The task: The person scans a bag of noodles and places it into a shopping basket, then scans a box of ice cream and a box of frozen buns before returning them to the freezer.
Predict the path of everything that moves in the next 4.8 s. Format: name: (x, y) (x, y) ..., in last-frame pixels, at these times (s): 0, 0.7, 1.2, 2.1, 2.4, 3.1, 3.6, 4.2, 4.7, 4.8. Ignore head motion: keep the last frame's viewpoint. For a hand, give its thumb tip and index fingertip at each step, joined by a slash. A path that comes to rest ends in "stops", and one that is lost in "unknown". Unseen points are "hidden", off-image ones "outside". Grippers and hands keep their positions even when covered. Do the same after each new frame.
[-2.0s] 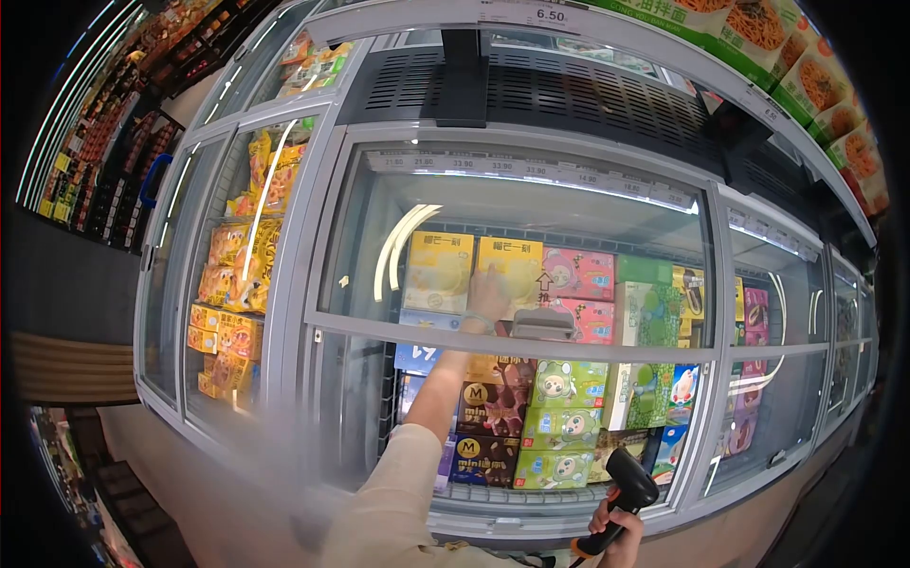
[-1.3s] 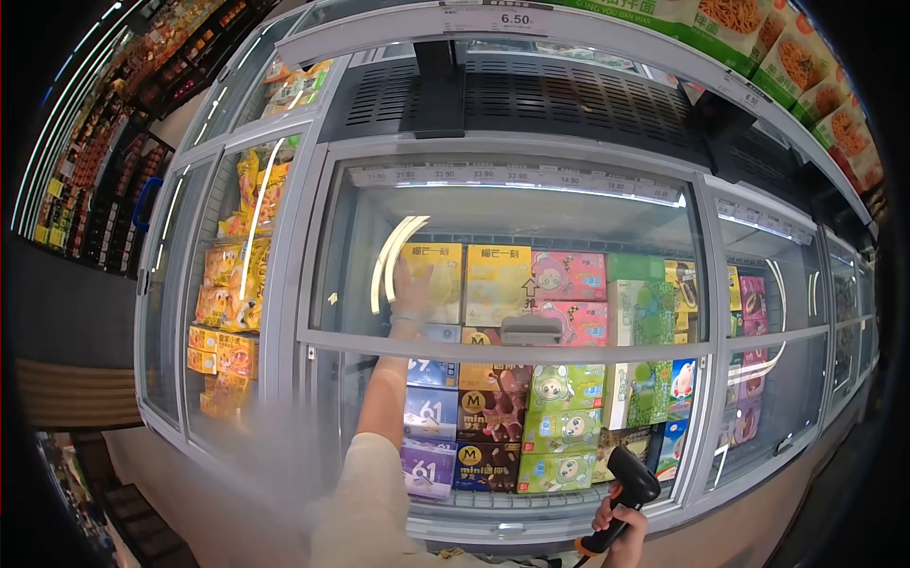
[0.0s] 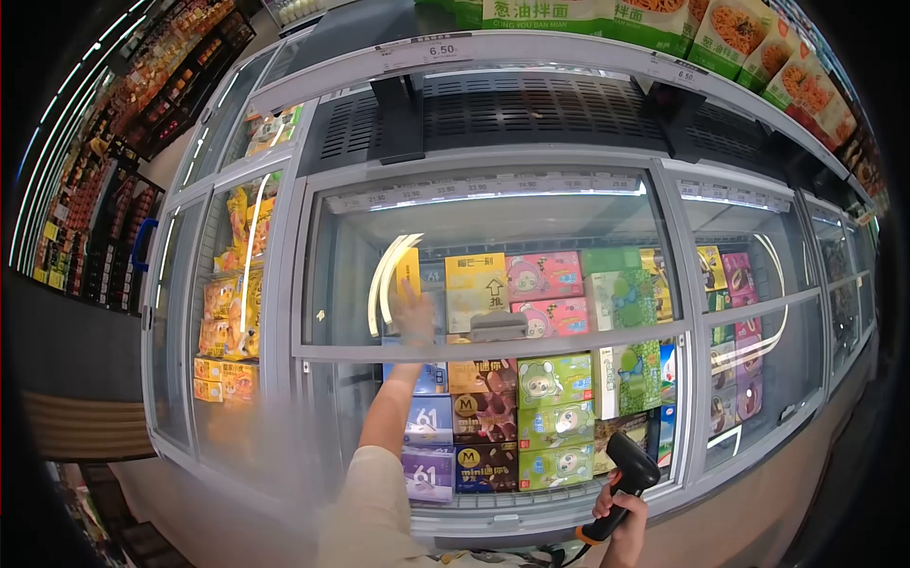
black handheld barcode scanner: (627, 479) (604, 525) outside outside outside (580, 483) (572, 469) (580, 465) stops
yellow ice cream box: (408, 283) (417, 352) (410, 481) (395, 564) (401, 495) (389, 293) (403, 292) (409, 299) stops
left hand: (431, 309)/(426, 292) (397, 351)/(367, 335) (408, 515)/(381, 485) outside/(356, 542) (384, 505)/(376, 485) (399, 309)/(372, 292) (421, 310)/(391, 285) (447, 319)/(436, 291) (459, 312)/(437, 287) (477, 315)/(466, 291)
right hand: (619, 498)/(614, 476) (593, 547)/(588, 519) outside outside outside (564, 508)/(568, 483) (555, 494)/(558, 470) (562, 491)/(568, 468) stops

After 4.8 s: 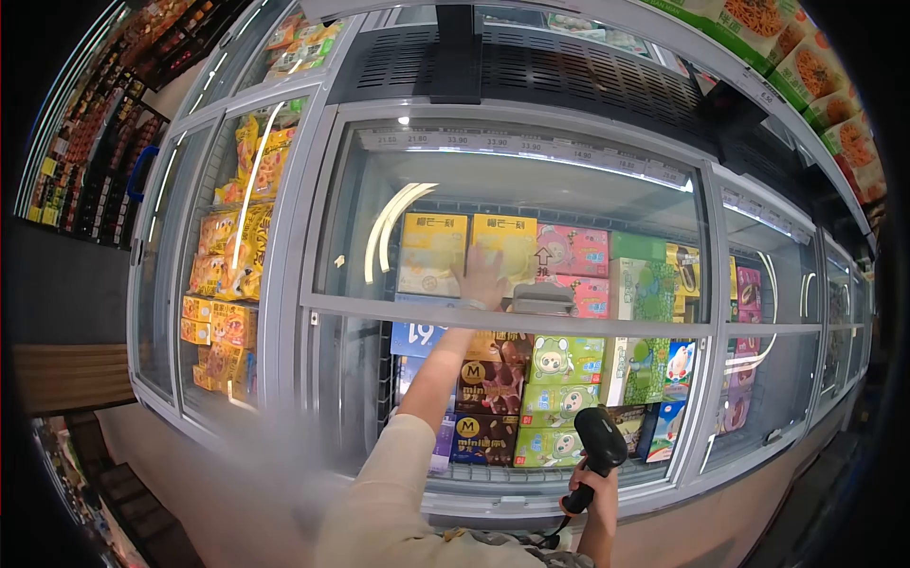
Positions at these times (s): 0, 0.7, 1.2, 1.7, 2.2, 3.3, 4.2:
black handheld barcode scanner: (599, 453) (599, 456) (601, 462) (616, 465) (604, 491) (666, 540) (657, 500)
left hand: (504, 280)/(497, 253) (482, 335)/(483, 291) (432, 353)/(447, 317) (495, 346)/(521, 327) (517, 363)/(503, 365) (519, 364)/(542, 330) (433, 414)/(419, 408)
right hand: (580, 475)/(585, 454) (581, 480)/(585, 458) (585, 484)/(589, 462) (596, 487)/(603, 464) (584, 516)/(589, 491) (648, 553)/(658, 532) (642, 517)/(646, 493)

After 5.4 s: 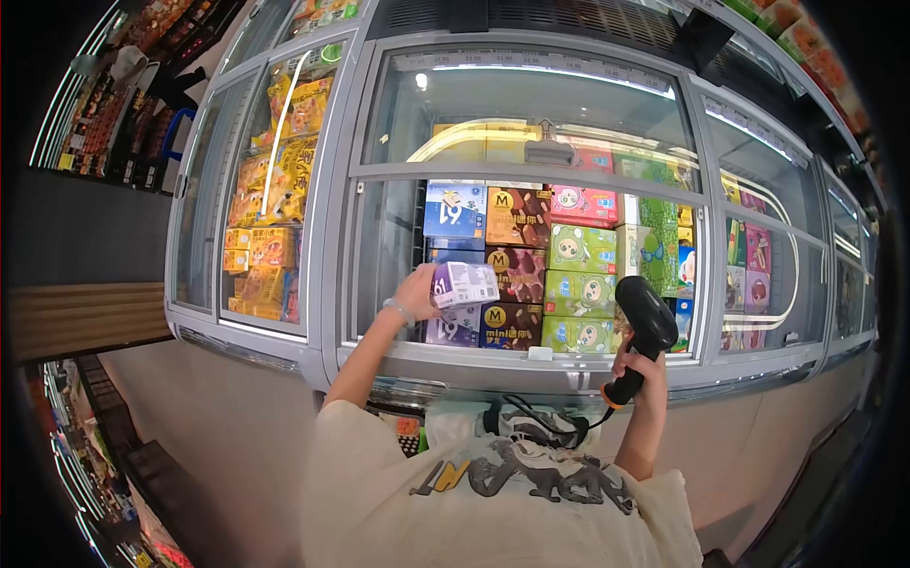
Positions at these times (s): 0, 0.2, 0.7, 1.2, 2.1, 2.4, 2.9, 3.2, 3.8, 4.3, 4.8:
black handheld barcode scanner: (643, 331) (603, 329) (565, 373) (632, 326) (503, 261) (487, 281) (516, 277) (613, 268) (643, 244) (650, 247) (683, 277)
purple 61 ice cream box: (464, 284) (451, 292) (461, 348) (441, 315) (465, 295) (456, 316) (468, 320) stops
left hand: (441, 311)/(437, 267) (435, 316)/(411, 270) (435, 347)/(407, 300) (423, 327)/(402, 275) (465, 299)/(477, 269) (456, 316)/(468, 298) (447, 318)/(459, 299) (458, 306)/(461, 292) (563, 275)/(592, 233) (581, 277)/(604, 233) (560, 300)/(555, 254)
right hand: (628, 358)/(629, 330) (590, 368)/(586, 333) (553, 420)/(548, 383) (609, 361)/(620, 329) (497, 277)/(498, 272) (486, 297)/(485, 291) (519, 295)/(517, 289) (614, 291)/(602, 269) (634, 263)/(633, 251) (639, 267)/(637, 252) (663, 277)/(674, 270)

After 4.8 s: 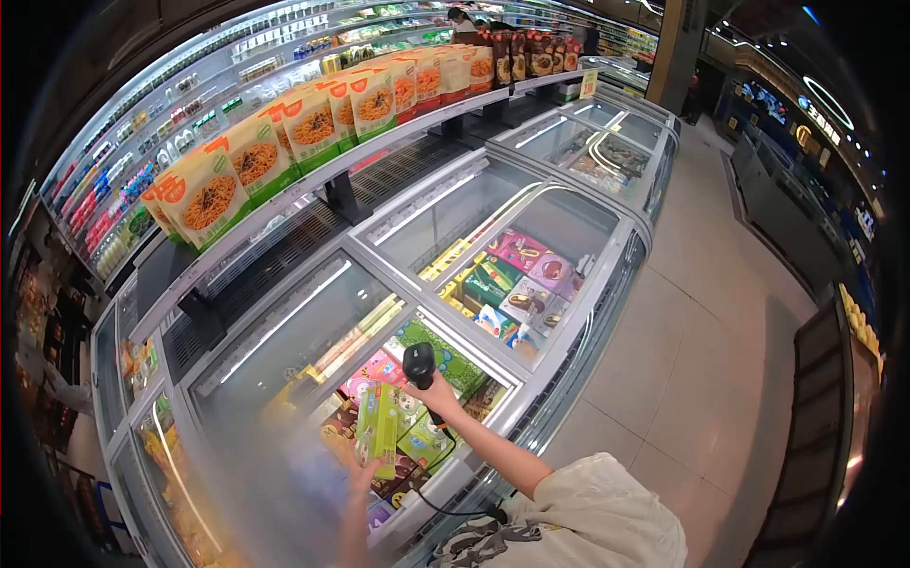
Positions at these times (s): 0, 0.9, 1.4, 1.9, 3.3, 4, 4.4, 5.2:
black handheld barcode scanner: (421, 372) (423, 414) (425, 417) (398, 454) (413, 532) (377, 438) (401, 395) (402, 381)
green cartoon ice cream box: (377, 426) (350, 454) (334, 480) (342, 508) (324, 540) (339, 491) (383, 432) (388, 409)
left hand: (380, 461)/(355, 439) (332, 493)/(294, 477) (307, 518)/(286, 497) (297, 551)/(279, 520) (273, 547)/(280, 515) (299, 508)/(294, 485) (363, 448)/(343, 436) (389, 427)/(357, 417)
right hand: (403, 390)/(416, 374) (403, 428)/(409, 411) (409, 447)/(402, 418) (392, 482)/(383, 443) (453, 562)/(408, 527) (368, 452)/(372, 440) (395, 396)/(396, 399) (400, 385)/(399, 386)

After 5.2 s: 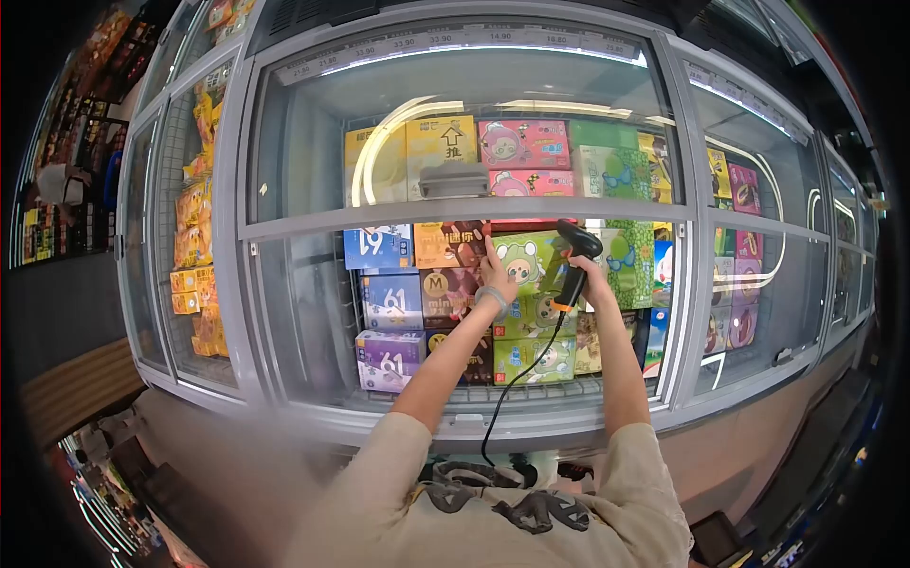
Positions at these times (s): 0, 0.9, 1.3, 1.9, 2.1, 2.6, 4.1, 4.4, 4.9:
black handheld barcode scanner: (577, 254) (557, 251) (571, 270) (659, 351) (749, 438) (796, 509) (787, 465) (785, 473) (641, 461)
sliding glass freezer lid: (458, 122) (458, 122) (458, 122) (458, 122) (458, 122) (458, 122) (456, 217) (451, 220) (457, 269)
left hand: (508, 277)/(484, 237) (507, 274)/(502, 242) (518, 276)/(518, 261) (464, 223)/(462, 176) (466, 226)/(460, 177) (454, 242)/(461, 192) (461, 377)/(467, 343) (463, 383)/(467, 351) (483, 442)/(469, 420)
right hand: (572, 258)/(566, 252) (550, 261)/(545, 252) (565, 290)/(559, 272) (630, 394)/(638, 366) (713, 468)/(729, 448) (765, 511)/(774, 505) (747, 475)/(764, 465) (748, 481)/(761, 474) (610, 491)/(627, 472)

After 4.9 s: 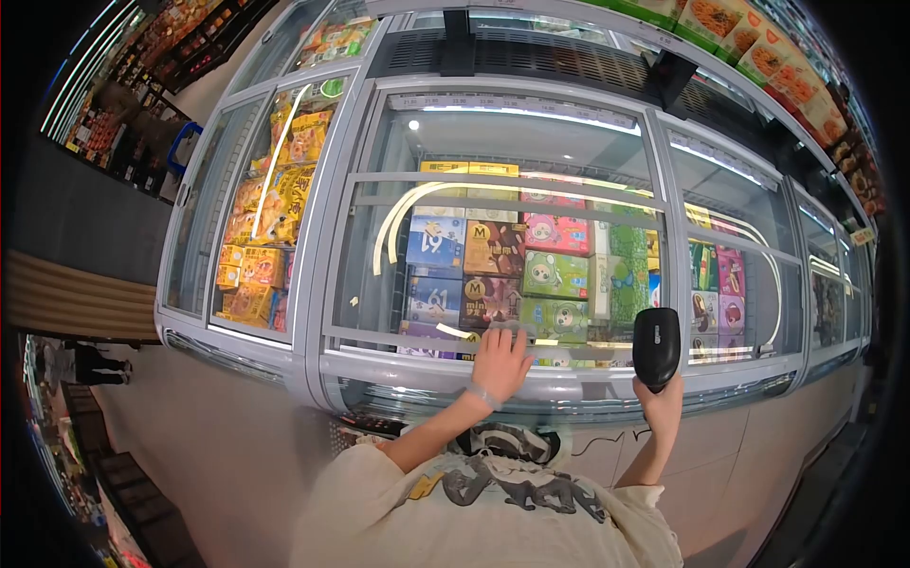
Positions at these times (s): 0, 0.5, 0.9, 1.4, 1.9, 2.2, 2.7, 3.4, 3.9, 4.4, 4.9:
black handheld barcode scanner: (655, 349) (645, 378) (634, 401) (586, 433) (494, 517) (435, 564) (406, 550) (453, 552) (483, 556) (539, 558) (591, 551)
black shopping basket with green handle: (360, 432) (360, 432) (360, 432) (360, 432) (350, 447) (349, 444) (367, 446) (395, 455) (406, 455) (443, 457) (483, 457)
left hand: (530, 358)/(522, 333) (526, 385)/(518, 360) (484, 409)/(477, 384) (395, 503)/(368, 499) (402, 540)/(398, 539) (404, 538)/(398, 537) (429, 540)/(417, 535) (475, 549)/(465, 546) (504, 555)/(494, 555) (555, 558)/(542, 561) (603, 557)/(591, 557)
right hand: (638, 382)/(647, 366) (625, 409)/(635, 392) (612, 429)/(623, 410) (584, 462)/(588, 443) (516, 537)/(509, 515) outside/(444, 559) (434, 557)/(406, 544) (476, 563)/(456, 546) (505, 565)/(484, 548) (559, 566)/(538, 548) (609, 559)/(595, 540)

